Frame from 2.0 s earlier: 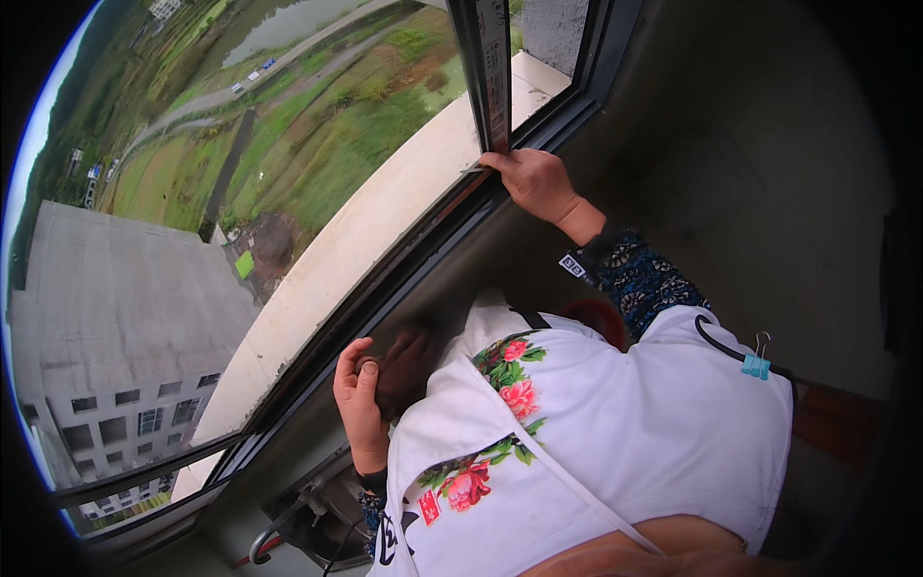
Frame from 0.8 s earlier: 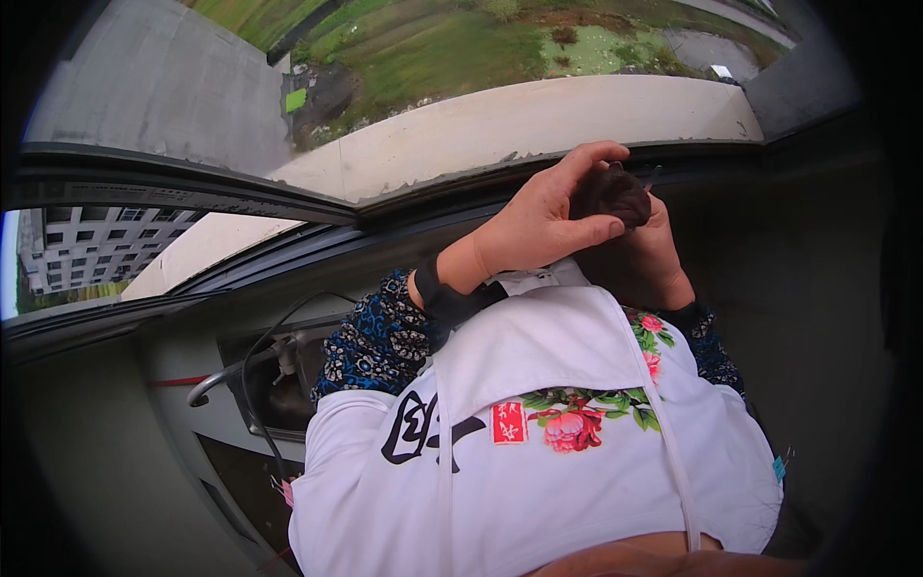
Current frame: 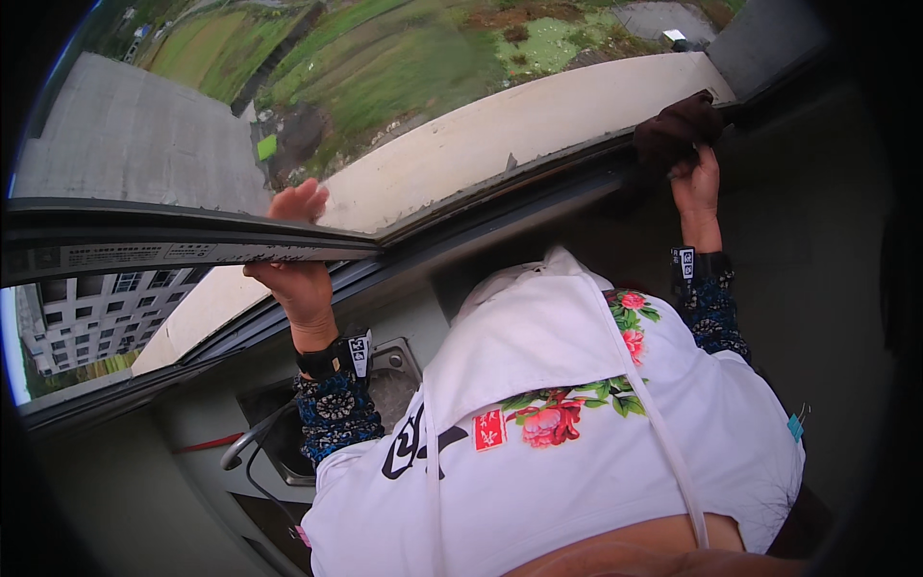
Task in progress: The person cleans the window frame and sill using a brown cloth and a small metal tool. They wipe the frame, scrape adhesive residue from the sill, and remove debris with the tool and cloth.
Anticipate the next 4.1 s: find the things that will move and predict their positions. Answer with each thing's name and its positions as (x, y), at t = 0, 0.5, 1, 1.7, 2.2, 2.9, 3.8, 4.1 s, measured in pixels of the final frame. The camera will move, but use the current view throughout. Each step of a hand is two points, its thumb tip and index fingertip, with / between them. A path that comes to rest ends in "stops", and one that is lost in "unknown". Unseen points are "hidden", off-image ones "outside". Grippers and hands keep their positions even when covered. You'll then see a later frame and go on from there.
brown cloth: (675, 134) (673, 137) (699, 136) (705, 145) (707, 148) (707, 139) (706, 134) (696, 136)
left hand: (237, 275)/(286, 189) (225, 221)/(292, 175) (546, 124)/(571, 131) (492, 200)/(526, 189) (280, 191)/(280, 186) (278, 227)/(291, 214) (300, 161)/(312, 137) (438, 108)/(465, 80)
right hand: (695, 133)/(689, 125) (694, 134)/(687, 128) (716, 139)/(708, 138) (719, 146)/(712, 140) (721, 147)/(715, 138) (719, 137)/(712, 121) (714, 131)/(711, 118) (712, 134)/(705, 122)

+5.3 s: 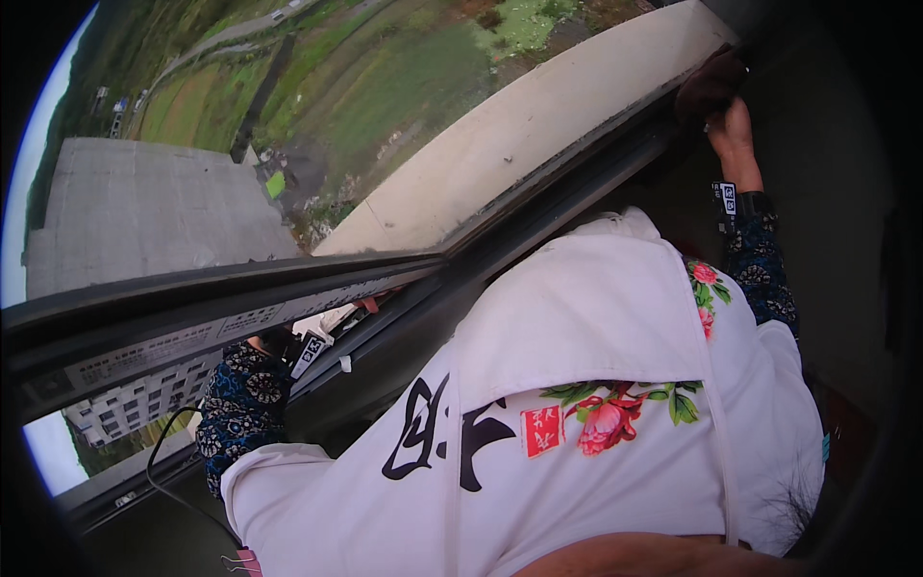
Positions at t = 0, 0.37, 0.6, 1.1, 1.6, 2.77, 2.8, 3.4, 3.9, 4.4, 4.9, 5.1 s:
brown cloth: (710, 87) (694, 79) (687, 94) (639, 118) (604, 127) (616, 118) (616, 117) (618, 122) (627, 117) (649, 117) (580, 173) (513, 202)
small metal scraper tool: hidden hidden hidden (656, 50) (627, 56) (643, 48) (644, 48) (646, 53) (655, 47) (676, 50) (619, 98) (559, 133)
small scrap of white film: hidden hidden hidden hidden hidden hidden hidden (280, 296) (319, 334) hidden hidden hidden
left hand: (364, 275)/(368, 249) (198, 243)/(269, 161) (189, 235)/(270, 145) (324, 335)/(305, 325) (294, 319)/(279, 314) (326, 287)/(320, 299) (331, 282)/(321, 298) (288, 299)/(271, 288) (324, 337)/(319, 339) (260, 315)/(247, 310) (442, 295)/(432, 282) (480, 259)/(441, 220)
right hand: (719, 84)/(709, 73) (720, 82)/(699, 64) (715, 92)/(689, 71) (626, 119)/(611, 93) (624, 104)/(595, 93) (639, 102)/(607, 87) (640, 102)/(607, 86) (638, 107)/(613, 97) (645, 100)/(618, 90) (670, 102)/(649, 83) (598, 161)/(587, 151) (556, 192)/(545, 185)

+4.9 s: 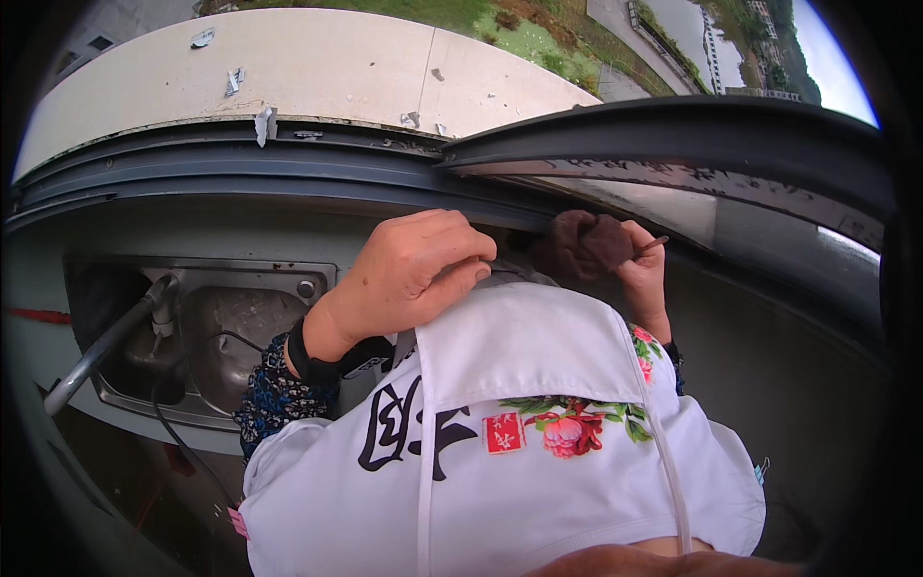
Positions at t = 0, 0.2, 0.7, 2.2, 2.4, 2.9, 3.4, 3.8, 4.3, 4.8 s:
brown cloth: (583, 244) (574, 245) (512, 270) (527, 263) hidden hidden hidden hidden hidden hidden
small metal scraper tool: (653, 244) (617, 227) (551, 266) (422, 170) (438, 179) (458, 194) hidden hidden hidden hidden
left hand: (479, 268)/(486, 254) (542, 271)/(569, 236) (519, 290)/(521, 297) (362, 181)/(381, 170) (376, 207)/(407, 187) (395, 222)/(427, 197) (456, 183)/(485, 168) (538, 191)/(562, 184) (472, 200)/(496, 186) (503, 178)/(536, 170)
right hand: (602, 252)/(600, 238) (577, 251)/(573, 238) (542, 274)/(538, 248) (541, 255)/(538, 239) (545, 263)/(542, 248) (562, 284)/(563, 276) (561, 289)/(562, 286) (560, 273)/(558, 270) (562, 280)/(561, 278) (561, 286)/(562, 282)

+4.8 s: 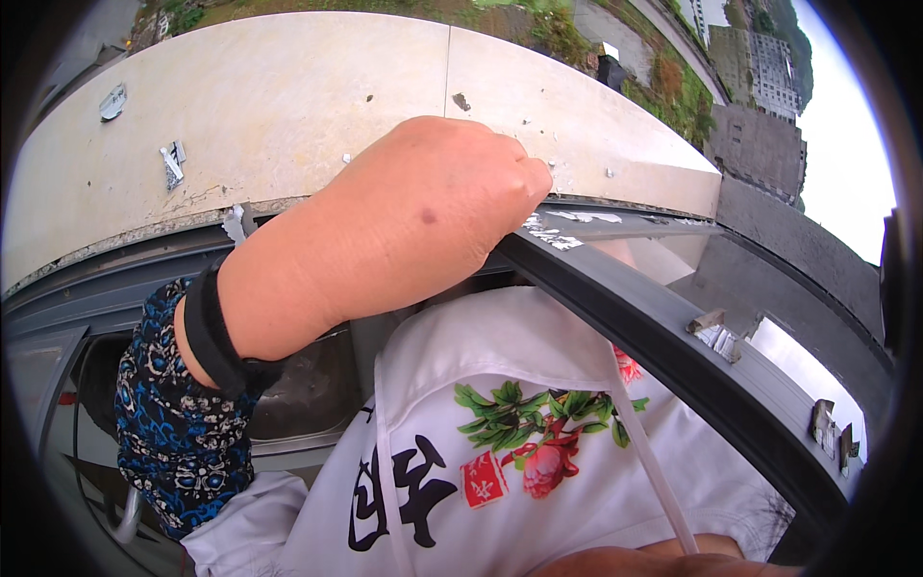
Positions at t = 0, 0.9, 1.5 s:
small metal scraper tool: hidden (427, 163) (297, 154)
left hand: (478, 198)/(519, 184) (359, 150)/(405, 127) (193, 195)/(235, 165)

